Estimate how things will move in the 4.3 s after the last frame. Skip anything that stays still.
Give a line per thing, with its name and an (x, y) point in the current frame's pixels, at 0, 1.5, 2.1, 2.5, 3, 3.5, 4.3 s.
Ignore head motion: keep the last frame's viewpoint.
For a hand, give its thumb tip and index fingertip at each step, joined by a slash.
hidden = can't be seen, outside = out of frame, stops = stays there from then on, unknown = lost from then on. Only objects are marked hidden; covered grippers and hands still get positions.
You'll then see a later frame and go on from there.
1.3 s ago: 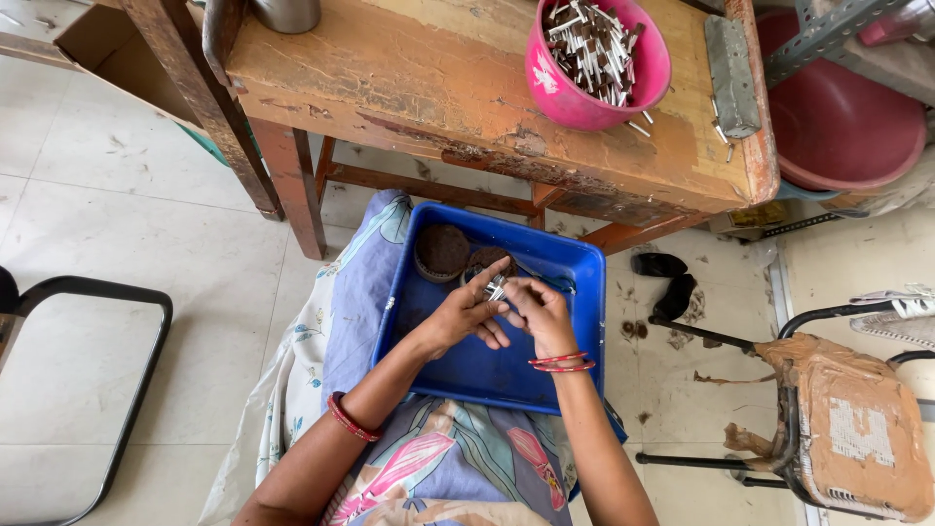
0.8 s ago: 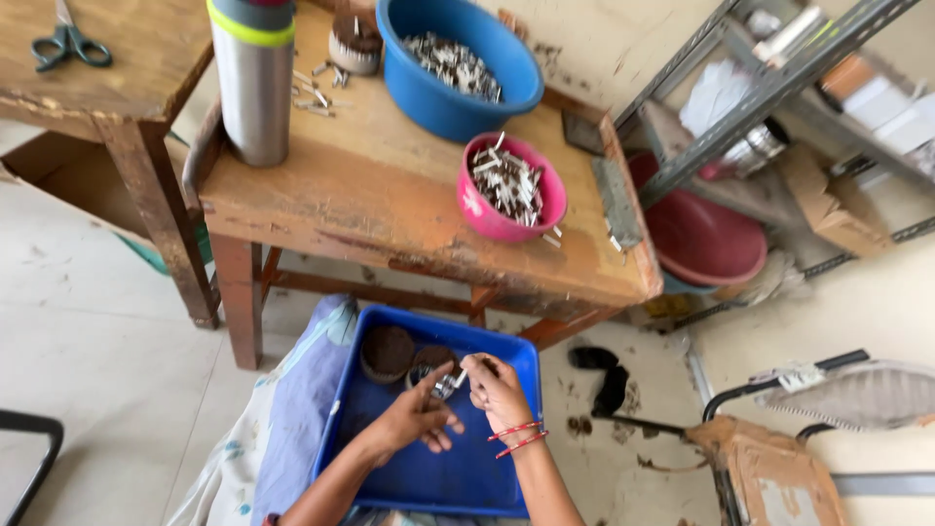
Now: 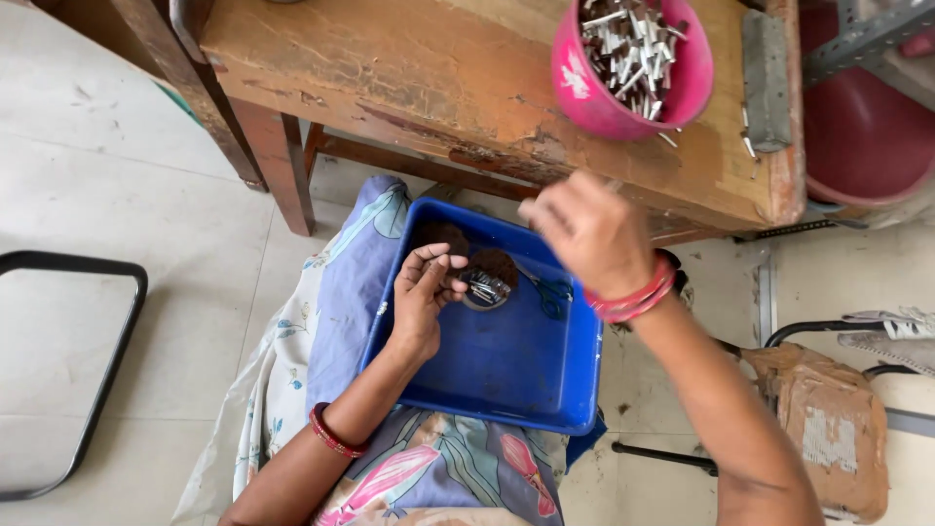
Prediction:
bundle of brown brush tips with silver ferrules: (489, 278) (502, 299) (466, 294) (399, 252) (394, 253) (409, 257) (437, 270)
left hand: (441, 257)/(445, 248) (501, 327)/(488, 253) (482, 301)/(490, 288) (441, 249)/(435, 243) (440, 250)/(430, 242) (448, 258)/(446, 244) (464, 282)/(465, 269)
right hand: (532, 201)/(553, 202) (483, 300)/(491, 279) (460, 329)/(444, 279) (475, 363)/(452, 355) (439, 364)/(419, 357) (474, 301)/(475, 295) (468, 303)/(470, 295)

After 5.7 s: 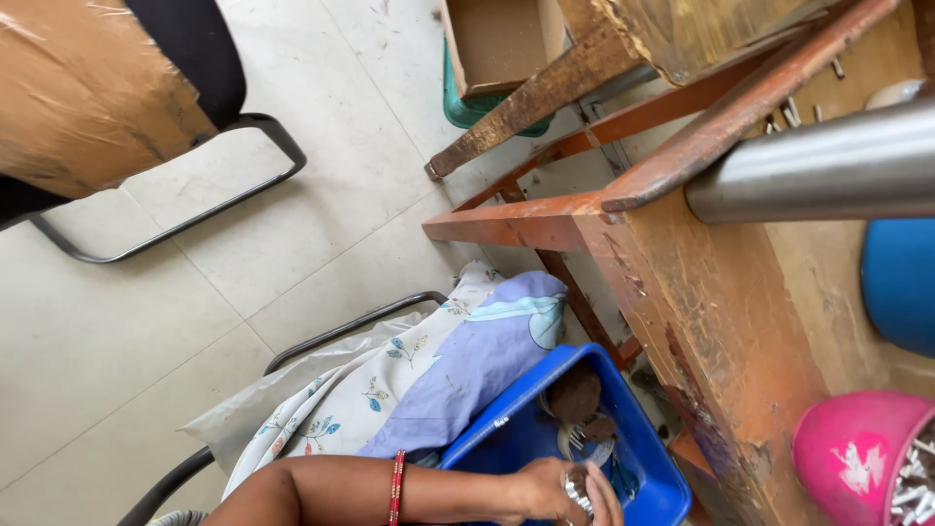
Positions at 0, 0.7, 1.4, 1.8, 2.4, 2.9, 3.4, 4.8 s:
bundle of brown brush tips with silver ferrules: (579, 491) (587, 491) (593, 495) (594, 500) (589, 513) (595, 507) (583, 505) (598, 515)
left hand: (587, 523)/(590, 504) (597, 525)/(602, 502) outside/(615, 491) outside/(605, 504) outside outside/(617, 505) outside/(599, 519) outside

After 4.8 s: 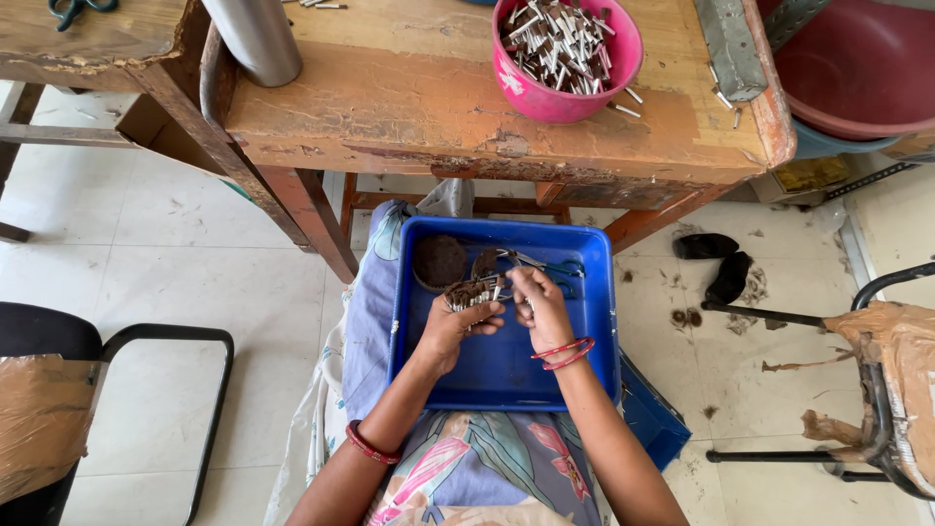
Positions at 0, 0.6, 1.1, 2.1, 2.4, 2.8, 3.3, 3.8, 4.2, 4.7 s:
bundle of brown brush tips with silver ferrules: (473, 294) (468, 298) (473, 294) (447, 280) (454, 286) (471, 295) (478, 297) (476, 301) (473, 300) (469, 294)
small handful of brush tips: hidden (528, 296) (515, 293) (504, 304) (501, 308) (534, 306) (519, 300) (521, 305) (523, 311) hidden
left hand: (493, 306)/(495, 298) (493, 307)/(492, 294) (493, 305)/(495, 297) (469, 283)/(468, 275) (477, 291)/(472, 280) (495, 304)/(489, 292) (502, 312)/(497, 299) (504, 315)/(494, 289) (493, 313)/(493, 279) (491, 306)/(490, 281)
right hand: (519, 274)/(513, 279) (499, 291)/(498, 289) (522, 274)/(511, 284) (478, 360)/(474, 357) (489, 322)/(486, 322) (536, 265)/(529, 287) (520, 281)/(513, 287) (515, 284)/(509, 287) (523, 281)/(519, 291) (527, 278)/(517, 294)

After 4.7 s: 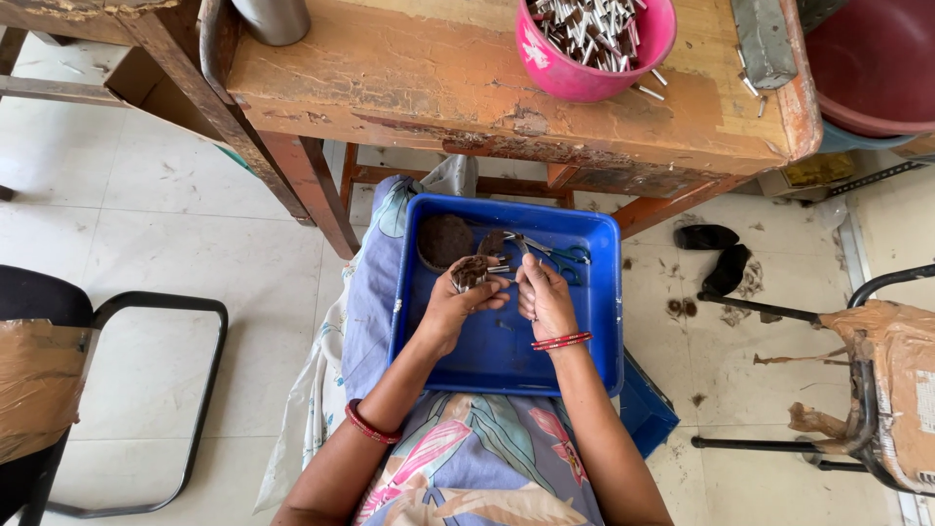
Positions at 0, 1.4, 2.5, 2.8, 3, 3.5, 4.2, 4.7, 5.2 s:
bundle of brown brush tips with silver ferrules: (470, 273) (477, 284) (465, 269) (457, 270) (459, 265) (451, 260) (455, 259) (463, 258) (480, 275)
small handful of brush tips: hidden (529, 283) (554, 300) hidden hidden hidden hidden hidden hidden
left hand: (492, 286)/(492, 261) (506, 298)/(503, 280) (484, 279)/(487, 271) (480, 275)/(483, 265) (473, 267)/(480, 258) (466, 261)/(474, 255) (475, 268)/(478, 260) (483, 264)/(487, 257) (498, 286)/(496, 260)
right hand: (530, 259)/(519, 275) (509, 274)/(507, 275) (552, 272)/(544, 288) (514, 371)/(517, 360) (514, 356)/(513, 348) outside (574, 25)/outside (560, 164)/(545, 159) (533, 253)/(524, 259)

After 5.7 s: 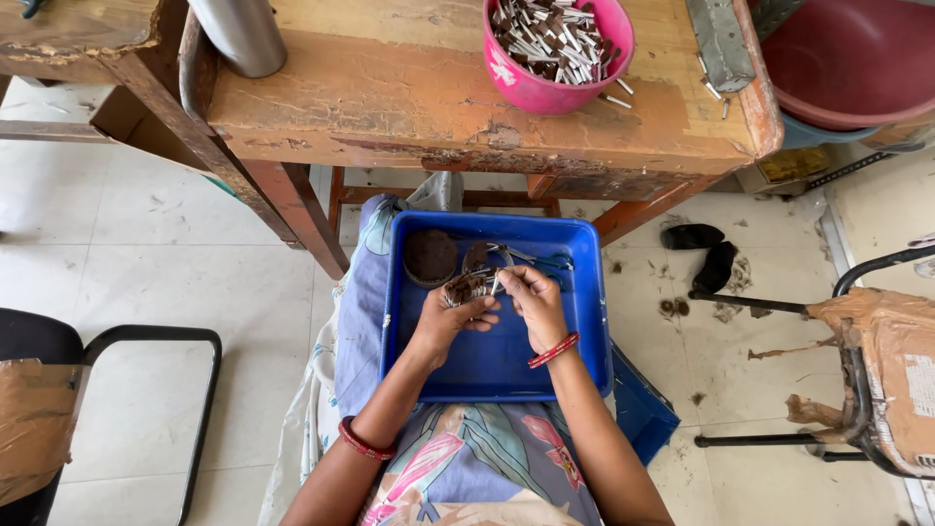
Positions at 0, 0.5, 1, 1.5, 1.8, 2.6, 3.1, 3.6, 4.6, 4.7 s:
small handful of brush tips: hidden (514, 296) (513, 296) (513, 296) (528, 288) (521, 291) (520, 291) (523, 291) (522, 295) (536, 290)
left hand: (487, 300)/(490, 290) (486, 303)/(483, 276) (487, 300)/(489, 289) (489, 306)/(481, 269) (487, 302)/(487, 289) (488, 300)/(492, 290) (487, 304)/(480, 274) (489, 303)/(489, 295) stops
right hand: (505, 276)/(500, 279) (488, 294)/(487, 287) (521, 266)/(514, 270) (487, 293)/(484, 284) (505, 279)/(500, 282) (518, 273)/(509, 279) (490, 288)/(488, 285) (504, 280)/(499, 281) (491, 291)/(493, 293) (509, 277)/(504, 281)

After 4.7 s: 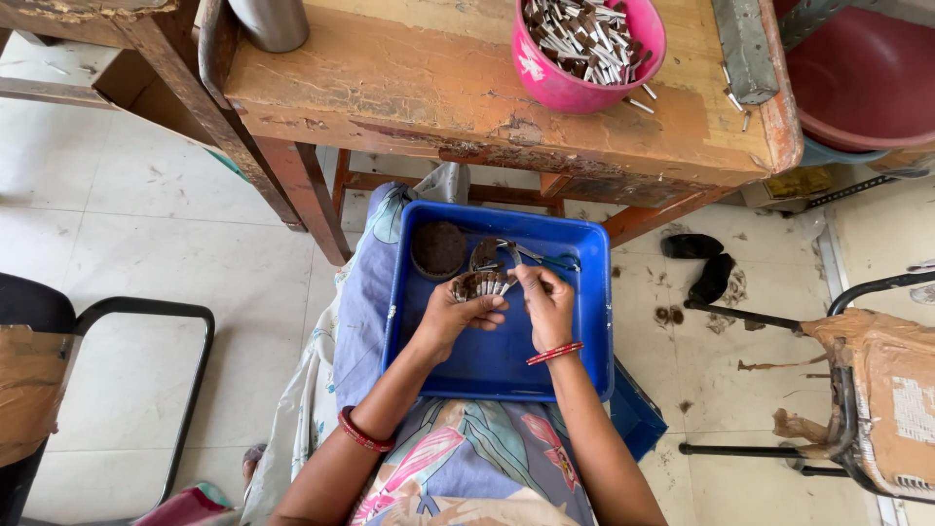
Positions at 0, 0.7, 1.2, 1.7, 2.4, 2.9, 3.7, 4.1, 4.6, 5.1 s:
small handful of brush tips: (544, 288) (534, 294) (527, 281) (532, 286) (535, 285) (530, 287) (530, 287) (524, 293) (534, 291) (532, 287)
left hand: (496, 298)/(498, 285) (500, 300)/(501, 284) (494, 293)/(496, 282) (496, 295)/(499, 285) (497, 298)/(497, 262) (494, 299)/(497, 277) (496, 298)/(499, 290) (501, 305)/(495, 260) stops
right hand: (517, 273)/(511, 277) (532, 265)/(525, 273) (525, 269)/(518, 270) (523, 270)/(517, 271) (507, 278)/(504, 277) (498, 284)/(499, 282) (507, 281)/(505, 279) (500, 287)/(496, 285) (511, 279)/(507, 280) (503, 284)/(502, 285)

